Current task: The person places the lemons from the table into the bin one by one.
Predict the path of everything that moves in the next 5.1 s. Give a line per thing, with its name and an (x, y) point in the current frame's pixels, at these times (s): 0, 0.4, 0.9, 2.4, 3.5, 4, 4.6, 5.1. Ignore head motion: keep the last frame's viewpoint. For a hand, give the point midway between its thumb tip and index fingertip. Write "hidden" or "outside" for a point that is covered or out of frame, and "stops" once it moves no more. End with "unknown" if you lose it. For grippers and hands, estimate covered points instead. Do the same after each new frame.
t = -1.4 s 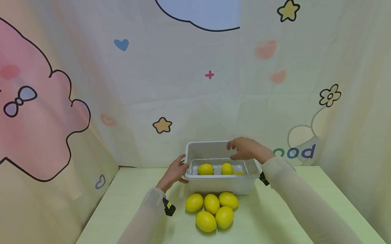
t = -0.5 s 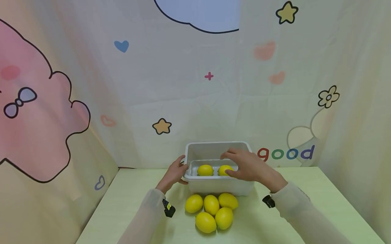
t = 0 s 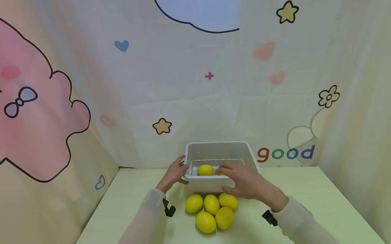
yellow lemon: (224, 218) (224, 218) (224, 218) (225, 227) (228, 221) (231, 209) (232, 185) (228, 169)
right hand: (219, 178) (220, 192) (219, 206) (219, 226) (223, 219) (225, 209) (226, 186) (223, 169)

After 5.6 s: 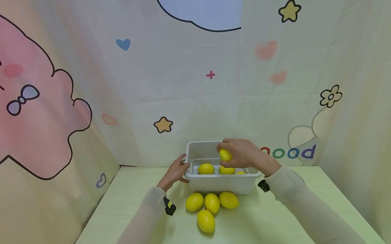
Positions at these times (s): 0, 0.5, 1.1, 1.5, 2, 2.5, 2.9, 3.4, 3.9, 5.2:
yellow lemon: (225, 155) (223, 146) (223, 143) (223, 145) (230, 152) (235, 158) (237, 162) (238, 173) stops
right hand: (221, 157) (220, 150) (219, 148) (220, 149) (222, 154) (226, 159) (228, 162) (228, 160) (227, 157) (239, 150)

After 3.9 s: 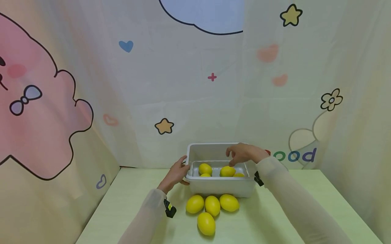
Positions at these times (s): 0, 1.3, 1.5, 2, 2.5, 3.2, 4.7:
right hand: (228, 159) (240, 152) (244, 152) (254, 152) (255, 157) stops

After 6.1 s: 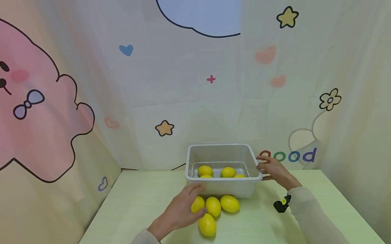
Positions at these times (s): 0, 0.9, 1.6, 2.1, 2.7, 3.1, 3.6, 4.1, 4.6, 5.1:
yellow lemon: (207, 225) (208, 226) (210, 230) (209, 237) (208, 234) (208, 228) (207, 216) (206, 197) (206, 183) (207, 171)
left hand: (207, 193) (216, 219) (217, 224) (216, 234) (214, 230) (214, 223) (213, 211) (212, 194) (212, 182) (212, 171)

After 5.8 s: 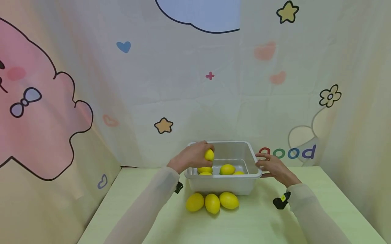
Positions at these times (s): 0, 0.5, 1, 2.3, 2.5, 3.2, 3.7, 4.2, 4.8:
yellow lemon: (209, 155) (207, 150) (207, 153) (199, 171) (209, 174) stops
left hand: (214, 156) (212, 153) (212, 156) (210, 161) (211, 159) (211, 157) (210, 160) (209, 166) (208, 176)

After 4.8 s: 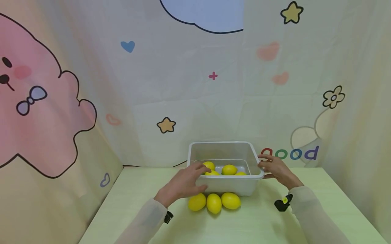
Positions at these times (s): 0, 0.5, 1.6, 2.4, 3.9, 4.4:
left hand: (210, 175) (207, 186) (204, 195) (206, 198) (204, 206) (207, 203)

